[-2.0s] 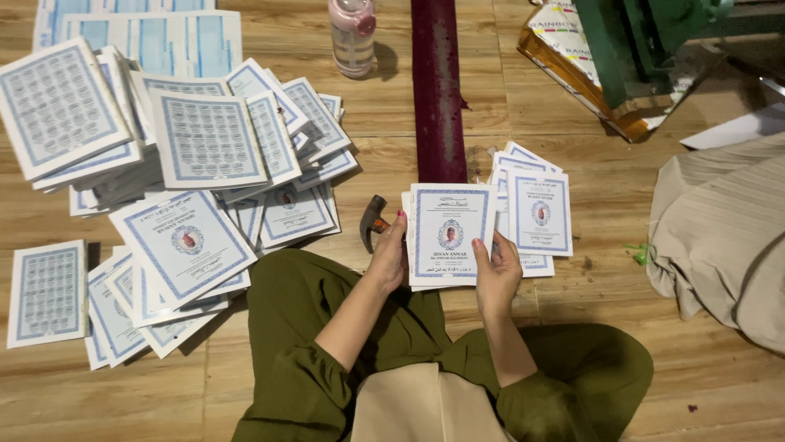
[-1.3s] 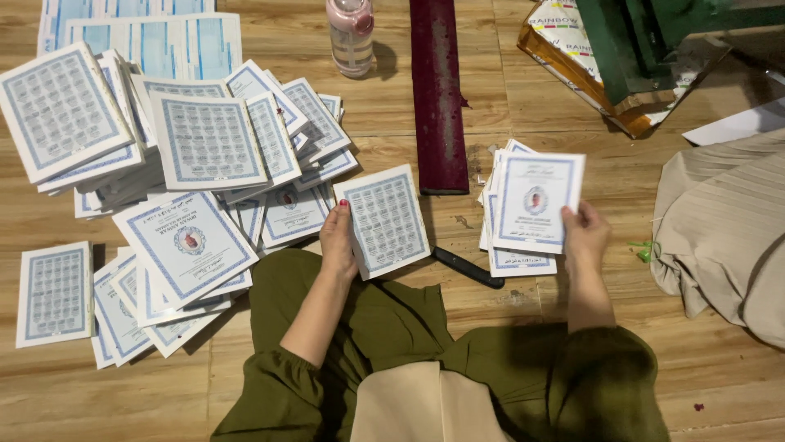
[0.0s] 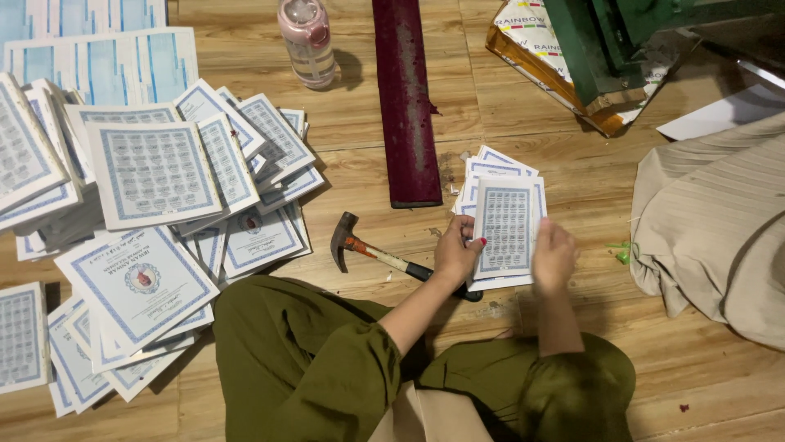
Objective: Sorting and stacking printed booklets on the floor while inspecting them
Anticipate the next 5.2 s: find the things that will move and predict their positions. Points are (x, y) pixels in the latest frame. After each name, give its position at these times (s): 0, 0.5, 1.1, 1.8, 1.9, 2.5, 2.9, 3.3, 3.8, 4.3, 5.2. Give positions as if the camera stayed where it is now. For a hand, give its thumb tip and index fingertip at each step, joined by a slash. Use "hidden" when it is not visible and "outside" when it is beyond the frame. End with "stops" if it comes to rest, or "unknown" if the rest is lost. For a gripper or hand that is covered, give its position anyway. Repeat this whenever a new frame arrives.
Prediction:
claw hammer: (400, 263) (400, 263) (400, 263) (400, 263) (400, 263) (400, 263) (400, 263) (393, 258) (406, 145) stops
stack of blue-bordered booklets: (507, 227) (504, 237) (512, 229) (515, 232) (522, 226) (506, 225) (447, 219) (283, 212) (319, 220) (378, 249) (366, 248)
blue-bordered portrait booklet: hidden hidden hidden hidden hidden hidden (520, 218) (520, 218) (520, 218) (509, 236) (371, 245)
left hand: (483, 241)/(476, 225) (480, 235)/(473, 213) (478, 225)/(474, 231) (507, 243)/(477, 232) (494, 241)/(467, 235) (482, 224)/(477, 231) (443, 220)/(421, 206) (266, 219)/(268, 208) (316, 228)/(309, 220) (376, 253)/(366, 246) (354, 246)/(342, 241)
right hand: (545, 218)/(550, 225) (516, 239)/(527, 235) (526, 237)/(541, 235) (528, 251)/(557, 235) (550, 237)/(566, 212) (512, 225)/(538, 213) (499, 260)/(496, 242) (394, 272)/(404, 257) (415, 154)/(421, 149) (514, 212)/(542, 202) (504, 206)/(523, 211)

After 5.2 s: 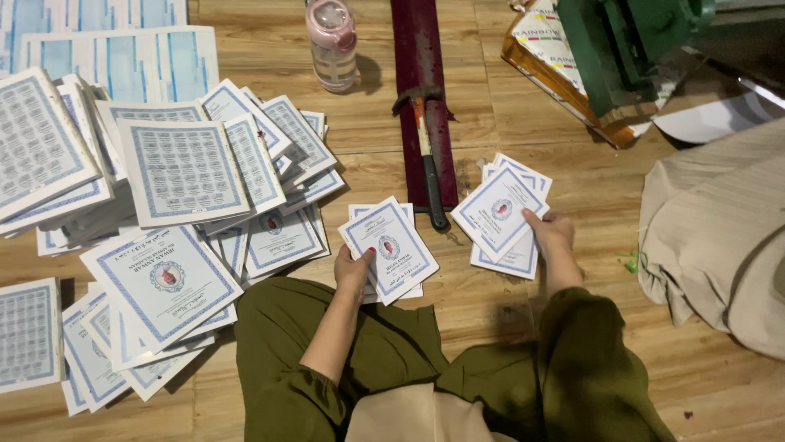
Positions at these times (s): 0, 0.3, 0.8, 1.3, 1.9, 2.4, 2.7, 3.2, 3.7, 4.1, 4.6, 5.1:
stack of blue-bordered booklets: (386, 252) (388, 253) (395, 268) (409, 265) (396, 249) (395, 251) (387, 251) (398, 248) (401, 248) (403, 246) (405, 246) (405, 255)
blue-bordered portrait booklet: (500, 211) (510, 204) (401, 273) (397, 261) (394, 249) (394, 249) (388, 249) hidden hidden hidden hidden hidden
blue-bordered portrait booklet: (508, 254) (508, 254) (508, 254) (508, 254) (522, 227) (551, 246) (431, 255) (398, 244) (399, 247) hidden hidden hidden
blue-bordered portrait booklet: hidden hidden hidden hidden hidden (518, 223) (518, 223) (519, 225) (530, 234) (408, 239) (411, 240) hidden
blue-bordered portrait booklet: hidden hidden hidden hidden hidden hidden hidden hidden (509, 187) (515, 208) (531, 217) (414, 256)
left hand: (375, 250)/(362, 244) (374, 249)/(363, 244) (396, 257)/(381, 248) (402, 289)/(383, 237) (394, 227)/(378, 229) (367, 218)/(369, 227) (342, 196)/(362, 217) (387, 233)/(369, 228) (370, 213)/(371, 225) (394, 232)/(368, 226) (393, 230)/(372, 228) (399, 239)/(371, 230)
right hand: (522, 213)/(540, 219) (542, 194)/(558, 195) (413, 242)/(422, 230) (412, 284)/(428, 252) (505, 236)/(540, 242) (583, 253)/(580, 240) (426, 237)/(425, 245) (535, 253)/(551, 261) (550, 258)/(561, 255) (507, 216)/(549, 227) (522, 214)/(550, 220) (417, 260)/(445, 246)

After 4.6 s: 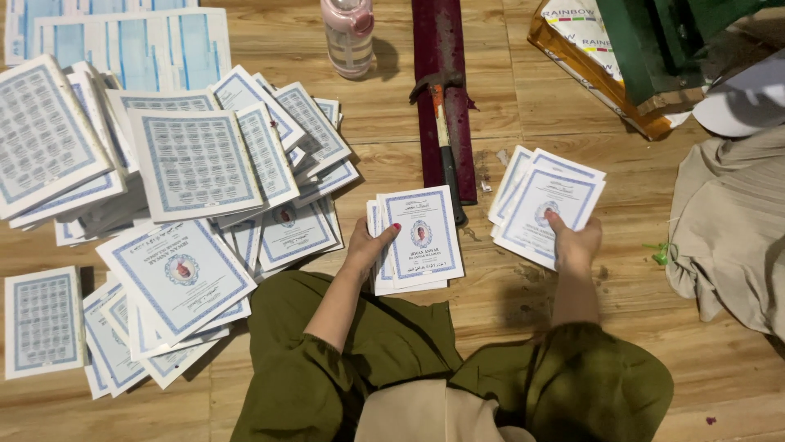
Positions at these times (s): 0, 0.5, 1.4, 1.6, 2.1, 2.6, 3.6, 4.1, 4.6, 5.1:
claw hammer: (443, 141) (443, 141) (443, 141) (443, 141) (443, 141) (443, 141) (445, 90) (448, 47) outside outside
long maroon plank: (443, 97) (443, 97) (443, 97) (443, 97) (443, 97) (441, 77) (428, 14) outside outside outside
stack of blue-bordered booklets: (416, 239) (415, 249) (458, 271) (442, 272) (379, 223) (381, 217) (385, 210) (397, 209) stops
blue-bordered portrait booklet: (548, 212) (424, 252) hidden hidden (381, 224) (381, 212) (379, 199) (388, 188) (382, 169) (384, 179)
left hand: (403, 224)/(382, 220) (409, 233)/(381, 223) (424, 307)/(427, 248) (412, 294)/(412, 245) (380, 232)/(359, 223) (377, 222)/(362, 220) (378, 216)/(355, 204) (389, 216)/(369, 205) (387, 201)/(372, 195) (387, 208)/(371, 200)
right hand: (539, 209)/(569, 215) (427, 256)/(456, 241) (465, 303)/(489, 255) (442, 291)/(451, 249) (431, 218)/(435, 216) (446, 191)/(450, 186) (420, 133)/(461, 102) (427, 89)/(469, 59) (445, 87)/(477, 71) (459, 22)/outside

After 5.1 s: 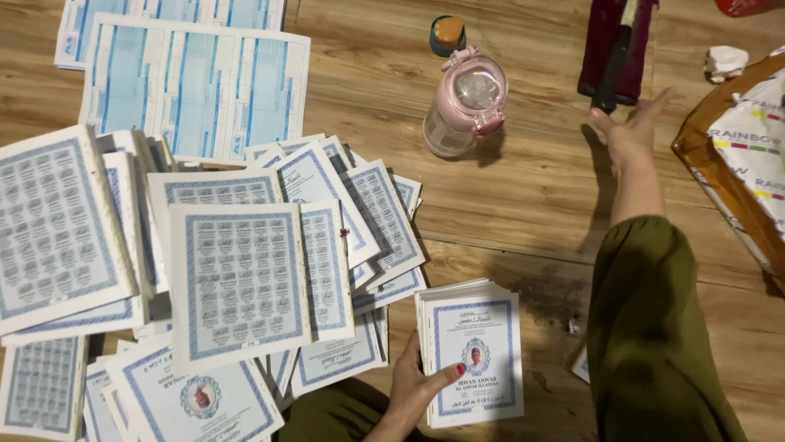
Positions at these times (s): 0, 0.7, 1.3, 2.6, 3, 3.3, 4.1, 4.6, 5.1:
claw hammer: (627, 21) (626, 114) stops
long maroon plank: (616, 43) (635, 93) stops
Surat Yaasiin & Tahlil booklet: (581, 365) (652, 387) (677, 406) (342, 361) (347, 405) (330, 383) (420, 391) (521, 342) (541, 294)
stack of blue-bordered booklets: (471, 355) (457, 337) (459, 350) (377, 318) (383, 365) (368, 349) (431, 350) (507, 324) (534, 282)
left hand: (462, 368)/(438, 328) (462, 373)/(421, 339) (458, 389)/(429, 354) (329, 376)/(336, 311) (326, 414)/(339, 352) (311, 395)/(322, 341) (420, 393)/(404, 344) (534, 355)/(492, 306) (547, 296)/(515, 270)
right hand: (593, 113)/(677, 93) (620, 378)/(667, 389) (681, 384)/(700, 389) outside/(414, 425) outside/(488, 422) (605, 364)/(628, 325) (453, 292)/(447, 263) (618, 424)/outside (675, 298)/(692, 283)

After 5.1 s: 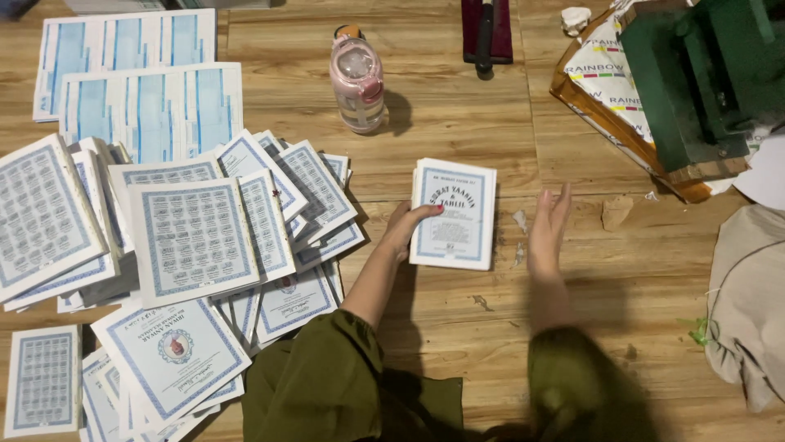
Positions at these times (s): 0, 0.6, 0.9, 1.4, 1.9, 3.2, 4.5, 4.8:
Surat Yaasiin & Tahlil booklet: (453, 216) (462, 197) (462, 197) (462, 197) (462, 197) (462, 197) (494, 210) (504, 209)
stack of blue-bordered booklets: (450, 212) (446, 196) stops
small bunch of blue-bordered booklets: (194, 239) (194, 239) (194, 239) (229, 276) (426, 362) (426, 331) (428, 347) (433, 346)
left hand: (446, 208)/(429, 203) (215, 170)/(156, 138) (119, 241)/(38, 213) (155, 269)/(121, 238) (374, 322)/(385, 315) (413, 316)/(403, 302) (424, 333)/(417, 318) (428, 331)/(421, 318)
right hand: (548, 190)/(569, 182) (447, 268)/(445, 258) (288, 221)/(319, 218) (274, 303)/(303, 274) (469, 411)/(466, 373) (487, 332)/(505, 322) (475, 230)/(545, 212) (511, 222)/(530, 218)

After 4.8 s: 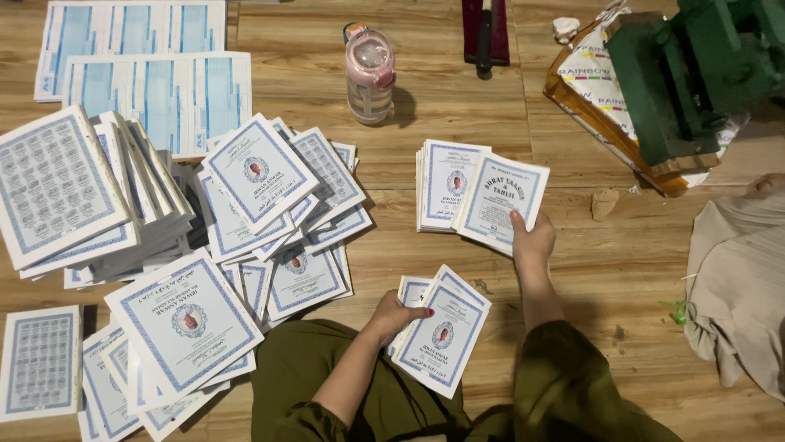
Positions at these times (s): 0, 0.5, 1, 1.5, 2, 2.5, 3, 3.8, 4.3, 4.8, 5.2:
Surat Yaasiin & Tahlil booklet: (503, 204) (493, 191) (433, 70) stops
small bunch of blue-bordered booklets: (439, 330) (439, 330) (443, 330) (476, 314) (453, 309) (470, 186) stops
small bunch of portrait booklets: (253, 188) (253, 188) (253, 188) (253, 188) (253, 188) (260, 177) (259, 176) (443, 304) (427, 300) (426, 353) (458, 280)
blue-bordered portrait booklet: (260, 171) (260, 171) (260, 171) (260, 171) (260, 171) (260, 171) (251, 169) (446, 299) (501, 289) (466, 388) (475, 327)
left hand: (435, 316)/(427, 304) (434, 315)/(426, 303) (433, 314)/(430, 299) (450, 338)/(451, 303) (445, 313)/(431, 286) (258, 215)/(221, 185) (243, 235)/(202, 208) (414, 325)/(386, 294) (398, 306)/(396, 293) (492, 351)/(488, 338) (425, 365)/(430, 296)
right hand: (511, 214)/(528, 211) (516, 196)/(531, 197) (514, 96)/(512, 99) (485, 325)/(493, 339) (455, 325)/(469, 308) (469, 188)/(497, 166) (275, 204)/(304, 182) (466, 337)/(484, 316) (537, 335)/(539, 327) (504, 355)/(497, 339) (520, 343)/(523, 329)

